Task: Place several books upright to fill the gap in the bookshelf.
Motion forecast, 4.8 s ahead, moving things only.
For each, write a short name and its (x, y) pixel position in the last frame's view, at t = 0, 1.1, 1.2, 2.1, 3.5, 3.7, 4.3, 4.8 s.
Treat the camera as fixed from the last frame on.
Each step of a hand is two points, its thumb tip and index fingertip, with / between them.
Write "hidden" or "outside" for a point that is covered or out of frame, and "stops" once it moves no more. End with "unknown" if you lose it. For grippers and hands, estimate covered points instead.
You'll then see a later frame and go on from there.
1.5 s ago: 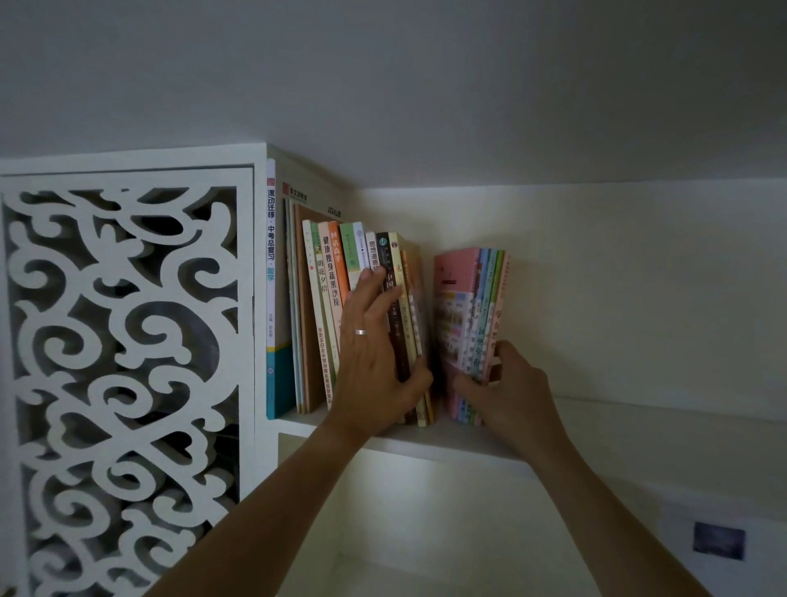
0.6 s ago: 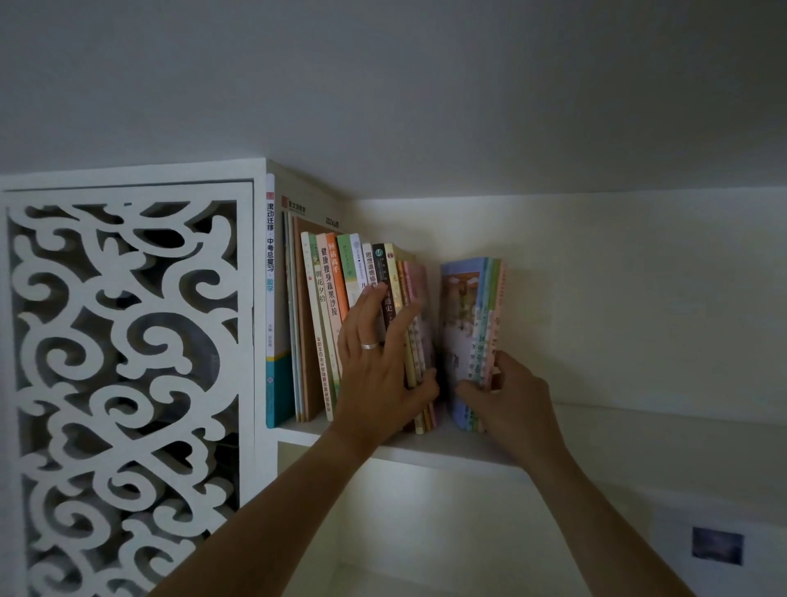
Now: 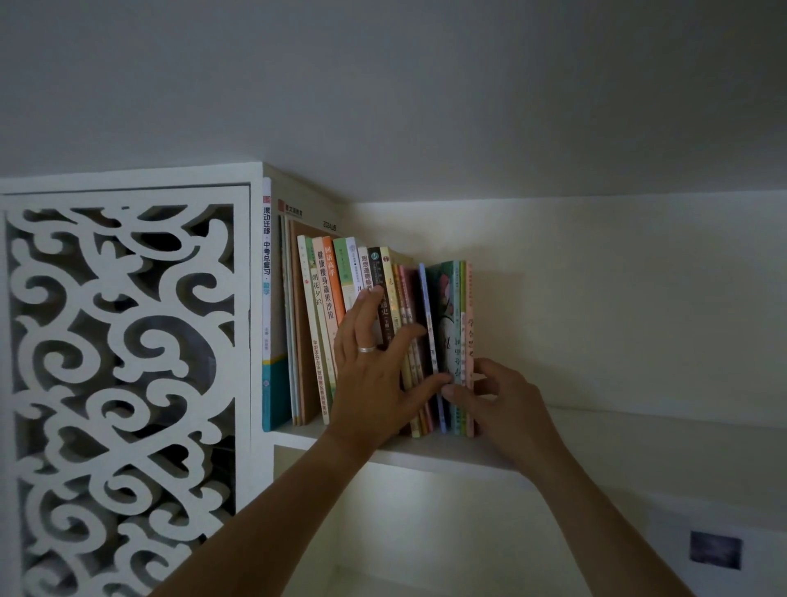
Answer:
thin peach-pink book: (470, 345) (585, 326) (587, 334) (524, 332) (582, 332) (599, 332) (564, 313) (539, 300)
thin lime-green book: (464, 345) (576, 326) (579, 334) (517, 329) (559, 324) (566, 340) (547, 310) (532, 287)
thin teal book: (453, 338) (537, 327) (533, 343) (481, 342) (461, 328) (522, 294) (592, 248) (492, 272)
thin blue book: (432, 342) (501, 341) (529, 268) (415, 296) (411, 290) stops
left hand: (444, 366)/(418, 332) (482, 326)/(490, 307) (513, 271)/(496, 264) (447, 366)/(437, 327) (458, 357)/(469, 333) (503, 283)/(491, 271) (543, 255)/(544, 234) (471, 233)/(456, 242)
right hand: (446, 379)/(451, 361) (541, 359)/(538, 352) (552, 365)/(548, 350) (490, 380)/(503, 366) (541, 378)/(543, 384) (549, 375)/(547, 369) (446, 382)/(450, 397) (494, 371)/(510, 367)

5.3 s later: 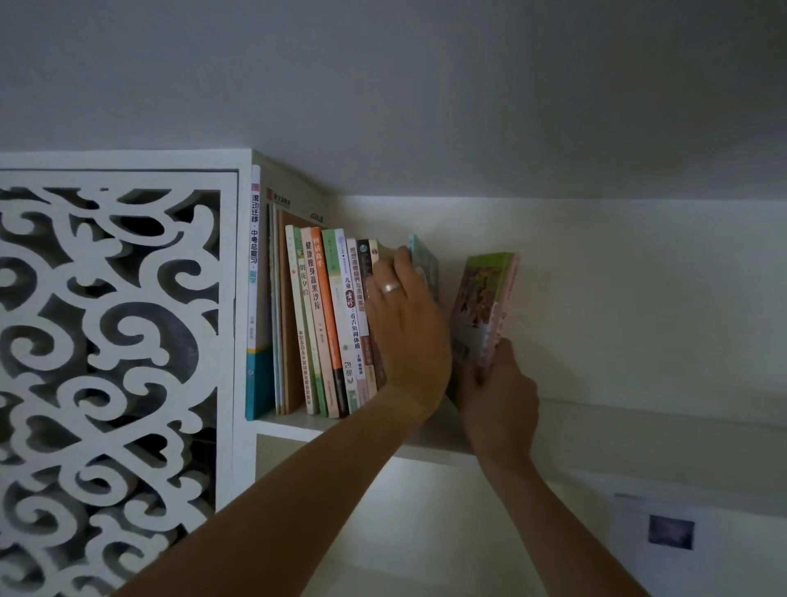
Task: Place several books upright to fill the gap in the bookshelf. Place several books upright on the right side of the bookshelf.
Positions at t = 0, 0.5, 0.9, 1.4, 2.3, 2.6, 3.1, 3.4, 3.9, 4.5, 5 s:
thin peach-pink book: (498, 320) (484, 325) (472, 332) (573, 342) (498, 333) (496, 341) (423, 312) (423, 313) (425, 316) (468, 307) (462, 308)
thin lime-green book: (480, 314) (460, 317) (434, 322) (542, 311) (449, 320) (418, 302) (409, 297) (409, 297) (416, 313) (459, 310) (456, 307)
thin teal book: (425, 277) (408, 282) (412, 284) (412, 284) (412, 284) (412, 284) (412, 284) (412, 284) (413, 308) (443, 310) (445, 301)
thin blue book: (402, 280) (402, 280) (402, 280) (402, 280) (402, 280) (402, 280) (402, 280) (402, 280) (407, 306) (436, 310) (439, 294)
thin rose-pink book: (393, 279) (393, 279) (393, 279) (393, 279) (393, 279) (393, 279) (393, 279) (393, 279) (400, 307) (432, 309) (432, 288)
thin yellow-orange book: (386, 282) (386, 282) (386, 282) (386, 282) (386, 282) (386, 282) (388, 292) (390, 298) (392, 307) (419, 310) (426, 291)
pale yellow book: (375, 256) (375, 256) (375, 256) (375, 256) (375, 256) (375, 256) (375, 256) (375, 256) (375, 256) (375, 256) (401, 313)
left hand: (435, 305)/(402, 271) (452, 355)/(437, 294) (440, 377)/(447, 333) (507, 281)/(504, 270) (454, 335)/(420, 273) (441, 350)/(430, 329) (424, 332)/(392, 281) (423, 331)/(393, 285) (395, 335)/(351, 290) (380, 332)/(352, 289) (393, 338)/(352, 288)
right hand: (471, 358)/(482, 354) (456, 366)/(466, 347) (475, 355)/(469, 352) (563, 360)/(540, 367) (482, 361)/(484, 375) (498, 358)/(493, 363) (427, 400)/(425, 339) (431, 396)/(430, 340) (408, 347)/(429, 365) (430, 347)/(474, 316) (403, 348)/(437, 295)

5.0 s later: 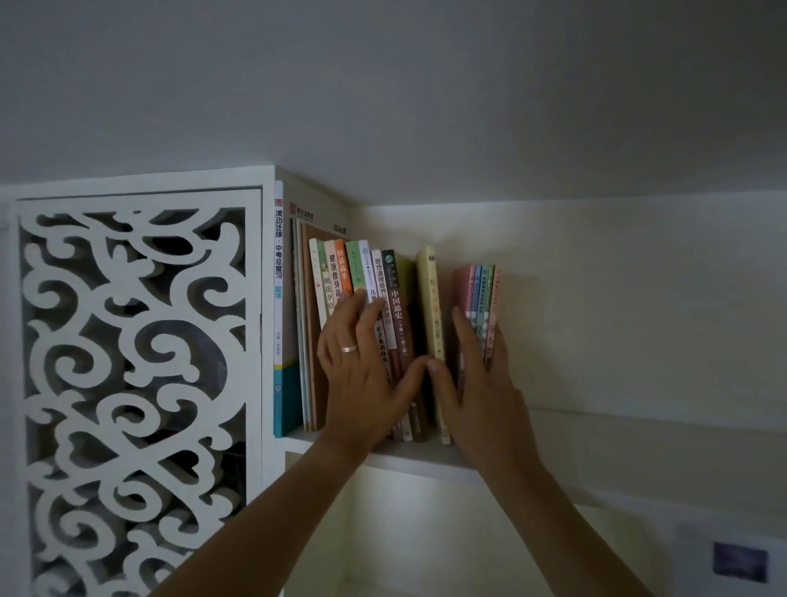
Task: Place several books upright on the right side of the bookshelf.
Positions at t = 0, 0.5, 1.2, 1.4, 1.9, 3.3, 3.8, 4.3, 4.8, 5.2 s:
thin peach-pink book: (493, 318) (487, 318) (499, 308) (479, 304) (474, 310) (576, 314) (569, 312) (542, 313) (469, 309) (455, 307)
thin lime-green book: (487, 318) (481, 319) (491, 310) (472, 309) (467, 311) (569, 301) (562, 313) (534, 313) (462, 309) (449, 309)
thin teal book: (481, 315) (472, 319) (476, 305) (454, 300) (435, 302) hidden (544, 316) (504, 314) (416, 311) (404, 311)
thin blue book: (475, 308) (467, 311) (475, 303) (452, 302) (442, 303) hidden hidden hidden (428, 308) (418, 308)
pale yellow book: (434, 330) (441, 313) (464, 282) (439, 282) (425, 280) (551, 270) (534, 286) (495, 285) (400, 284) (388, 287)
dark brown book: (401, 330) (409, 330) (458, 302) (437, 294) (437, 284) (542, 269) (529, 287) (503, 287) (429, 293) (418, 301)
white and brown-orange book: (386, 308) (386, 308) (427, 320) (406, 316) (412, 312) (526, 267) (510, 316) (480, 320) (399, 319) (387, 318)
lavender book with child's face: (370, 277) (370, 277) (370, 277) (382, 322) (407, 315) (481, 326) (475, 331) (457, 328) (406, 320) (395, 318)
green and white book: (357, 268) (357, 268) (357, 268) (357, 268) (366, 317) (453, 302) (367, 272) (372, 296) (374, 318) (369, 323)
left hand: (421, 351)/(377, 300) (392, 342)/(377, 302) (380, 337)/(365, 305) (369, 337)/(368, 300) (366, 340)/(349, 304) (439, 285)/(433, 259) (372, 278)/(357, 275) (388, 337)/(363, 306) (369, 330)/(376, 315) (361, 326)/(362, 291)
right hand: (432, 361)/(466, 305) (409, 374)/(451, 306) (408, 375)/(467, 303) (387, 377)/(442, 302) (395, 374)/(446, 304) (478, 380)/(547, 319) (470, 380)/(540, 302) (444, 382)/(514, 304) (387, 368)/(445, 298) (376, 357)/(434, 296)

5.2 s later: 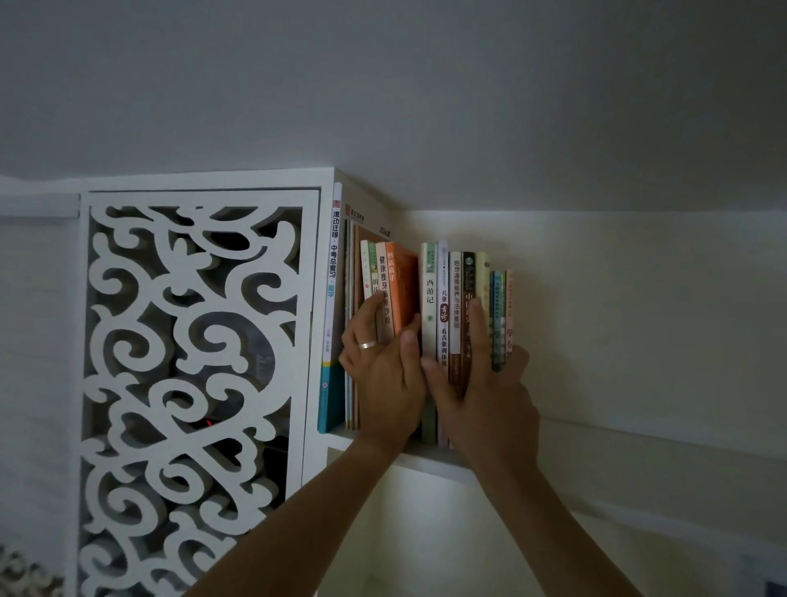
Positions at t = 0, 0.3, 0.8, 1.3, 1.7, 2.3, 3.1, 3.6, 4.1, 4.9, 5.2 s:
thin peach-pink book: (509, 315) (518, 317) (542, 321) (539, 321) (525, 319) (524, 319) (525, 319) (525, 319) (525, 320) (490, 313) (488, 320)
thin lime-green book: (504, 318) (512, 320) (536, 322) (533, 323) (519, 321) (518, 322) (518, 321) (519, 322) (519, 323) (484, 315) (482, 326)
thin teal book: (498, 318) (507, 320) (529, 322) (527, 323) (513, 321) (512, 322) (512, 321) (513, 322) (513, 323) (478, 315) (478, 328)
thin blue book: (493, 315) (501, 317) (525, 320) (522, 320) (508, 319) (507, 319) (508, 319) (508, 319) (508, 320) (473, 315) (473, 331)
pale yellow book: (483, 293) (494, 295) (518, 304) (514, 301) (496, 290) (495, 289) (496, 291) (497, 292) (497, 292) (462, 293) (463, 338)
dark brown book: (470, 308) (479, 299) (500, 301) (497, 301) (478, 314) (477, 317) (478, 316) (479, 314) (479, 315) (449, 312) (449, 336)
white and brown-orange book: (456, 322) (466, 324) (486, 325) (483, 325) (465, 324) (463, 326) (464, 324) (466, 325) (466, 326) (437, 322) (437, 336)
lavender book with child's face: (444, 322) (455, 324) (474, 324) (469, 321) (452, 322) (451, 323) (452, 323) (453, 323) (453, 324) (427, 321) (426, 329)
green and white book: (429, 326) (439, 327) (458, 330) (455, 324) (439, 321) (436, 323) (439, 322) (440, 322) (440, 323) (410, 318) (409, 326)
orange and black book: (402, 293) (402, 293) (409, 310) (439, 318) (426, 313) (424, 316) (426, 314) (427, 313) (427, 304) (397, 311) (396, 305)
pale peach book with black title: (384, 281) (384, 281) (384, 281) (401, 279) (415, 282) (413, 302) (418, 303) (417, 303) (418, 294) (371, 293) (372, 284)
cream book with green patch: (374, 273) (374, 273) (374, 273) (380, 273) (403, 276) (400, 297) (405, 303) (407, 303) (406, 294) (374, 286) (373, 272)
slim cream book: (366, 273) (366, 273) (366, 273) (373, 272) (390, 275) (390, 294) (397, 300) (398, 299) (398, 292) (359, 274) (358, 267)
thin brown booklet: (358, 289) (358, 289) (358, 289) (358, 289) (358, 289) (370, 280) (384, 282) (391, 281) (393, 281) (344, 260) (345, 257)
thin white and navy booklet: hidden hidden hidden hidden hidden (360, 290) (360, 290) (369, 290) (385, 284) (350, 263) (349, 274)
left hand: (411, 329)/(419, 294) (405, 336)/(400, 299) (399, 345)/(387, 302) (418, 337)/(394, 300) (411, 350)/(415, 303) (403, 362)/(387, 322) (411, 358)/(371, 316) (408, 360)/(388, 322) (402, 332)/(348, 295) (393, 345)/(366, 300) (422, 374)/(398, 311)
right hand: (426, 361)/(486, 303) (415, 381)/(493, 308) (430, 381)/(513, 311) (432, 367)/(509, 310) (414, 378)/(497, 312) (411, 380)/(499, 312) (414, 382)/(497, 313) (417, 379)/(498, 314) (417, 383)/(496, 314) (394, 383)/(470, 309) (426, 441)/(501, 314)

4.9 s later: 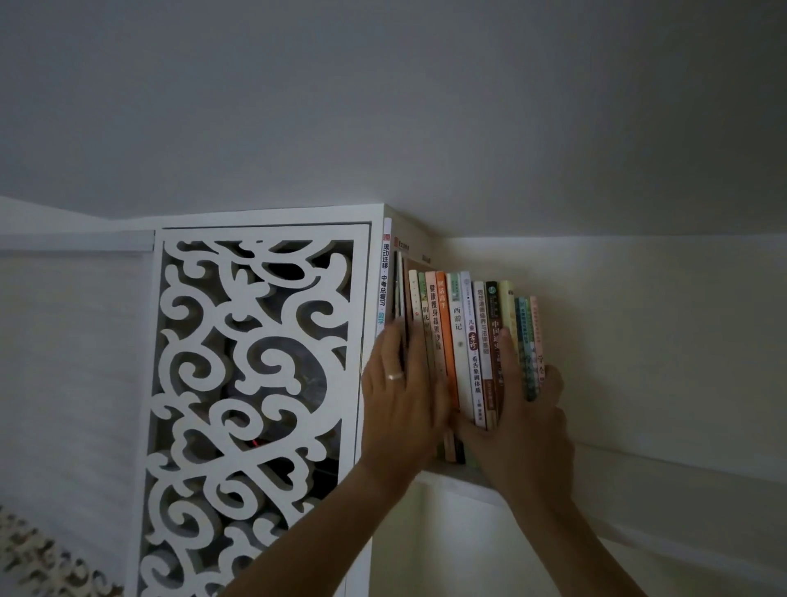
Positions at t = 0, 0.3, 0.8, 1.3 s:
thin peach-pink book: (537, 340) (535, 347) (536, 361) (537, 361)
thin lime-green book: (531, 342) (530, 353) (530, 365) (530, 365)
thin teal book: (525, 342) (525, 355) (525, 367) (524, 368)
thin blue book: (520, 342) (520, 357) (519, 370) (518, 368)
pale yellow book: (509, 320) (510, 364) (504, 373) (502, 366)
dark brown book: (496, 338) (496, 362) (491, 368) (490, 362)
white and brown-orange book: (484, 348) (483, 362) (477, 358) (477, 327)
lavender book with child's face: (472, 347) (471, 355) (466, 338) (465, 322)
green and white book: (459, 345) (458, 352) (454, 324) (453, 307)
orange and black book: (446, 338) (445, 332) (441, 311) (441, 307)
pale peach book with black title: (434, 326) (434, 316) (431, 308) (431, 306)
thin brown booklet: (407, 295) (407, 290) (407, 300) (407, 312)
left hand: (441, 370)/(414, 327) (469, 399)/(445, 337) (483, 414)/(465, 348) (514, 433)/(471, 346)
right hand: (444, 408)/(516, 336) (475, 467)/(549, 341) (474, 462)/(545, 342) (471, 454)/(538, 364)

